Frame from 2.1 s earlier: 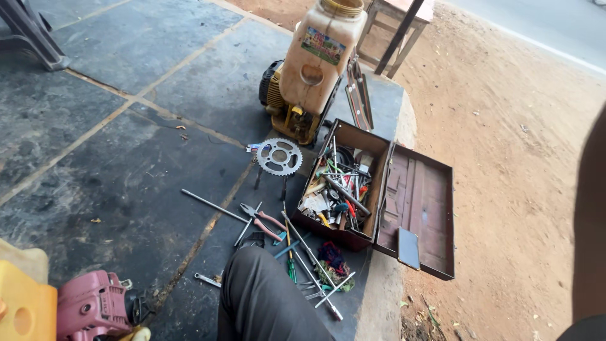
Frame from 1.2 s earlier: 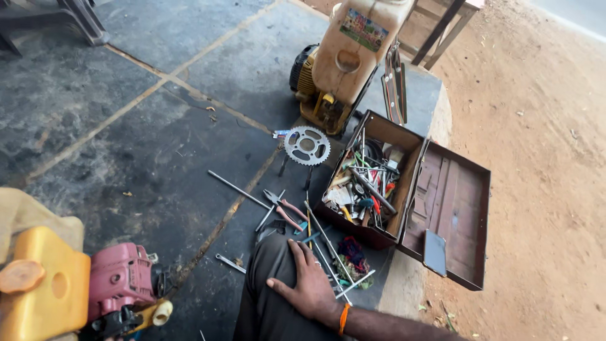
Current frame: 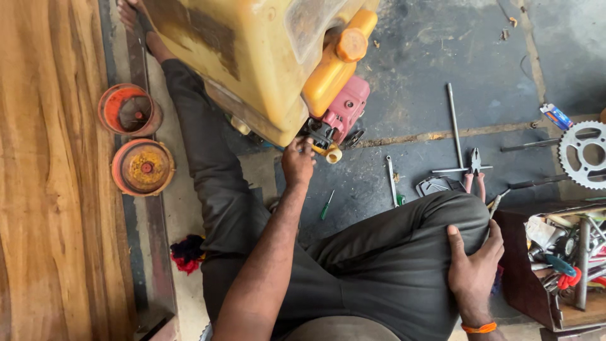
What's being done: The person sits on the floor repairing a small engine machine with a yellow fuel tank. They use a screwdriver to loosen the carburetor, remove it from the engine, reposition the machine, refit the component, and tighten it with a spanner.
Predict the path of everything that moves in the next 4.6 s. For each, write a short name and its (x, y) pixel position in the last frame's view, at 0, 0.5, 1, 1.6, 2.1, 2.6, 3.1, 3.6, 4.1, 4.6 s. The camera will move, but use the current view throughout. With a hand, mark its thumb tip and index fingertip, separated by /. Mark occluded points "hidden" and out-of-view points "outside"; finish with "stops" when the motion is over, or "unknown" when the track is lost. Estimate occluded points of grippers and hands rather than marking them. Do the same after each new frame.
left hand: (311, 137)/(309, 138) (305, 140)/(303, 140) (307, 138)/(303, 136) (309, 139)/(308, 139) (304, 140)/(303, 137) (291, 130)/(291, 133) (284, 121)/(293, 131) (279, 126)/(283, 130) (279, 128)/(279, 136) (275, 131)/(276, 132)
right hand: (449, 229)/(494, 221) (449, 231)/(495, 224) (450, 230)/(494, 221) (449, 231)/(492, 221) (450, 230)/(494, 220) outside (560, 328)/outside (438, 217)/(485, 209) (444, 221)/(484, 212) (445, 222)/(485, 213)

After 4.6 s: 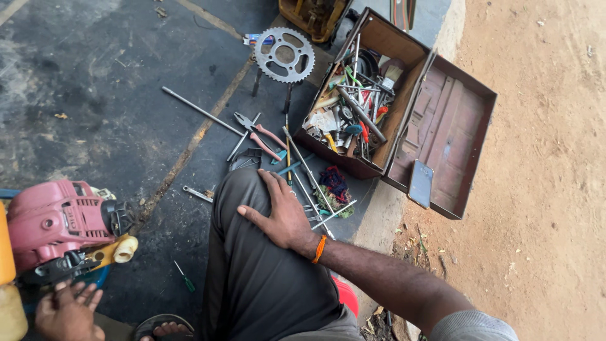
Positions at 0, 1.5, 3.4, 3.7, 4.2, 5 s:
silver ring spanner: (199, 194) (199, 194) (199, 194) (199, 194) (199, 194) (176, 201)
left hand: (62, 282)/(67, 279) (58, 270)/(71, 270) unknown
right hand: (240, 212)/(263, 169) (234, 218)/(256, 172) (239, 215)/(252, 173) (226, 194)/(231, 156) (194, 245)/(199, 235) (195, 203)/(199, 189)

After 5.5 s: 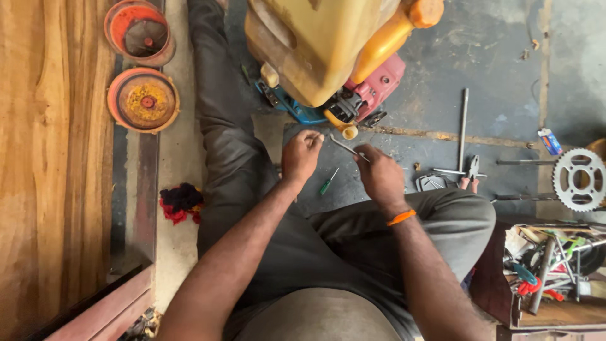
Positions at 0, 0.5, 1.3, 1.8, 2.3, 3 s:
silver ring spanner: (347, 148) (354, 128) (347, 129) (339, 143) (334, 146) (370, 129)
left hand: (322, 135)/(318, 134) (336, 112)/(340, 119) (337, 118)/(334, 120) (326, 126)/(327, 125) (307, 128)/(312, 127) (333, 111)/(338, 114)
right hand: (357, 155)/(359, 150) (361, 140)/(364, 134) (344, 147)/(349, 150) (340, 160)/(338, 159) (346, 158)/(338, 159) (363, 139)/(369, 135)

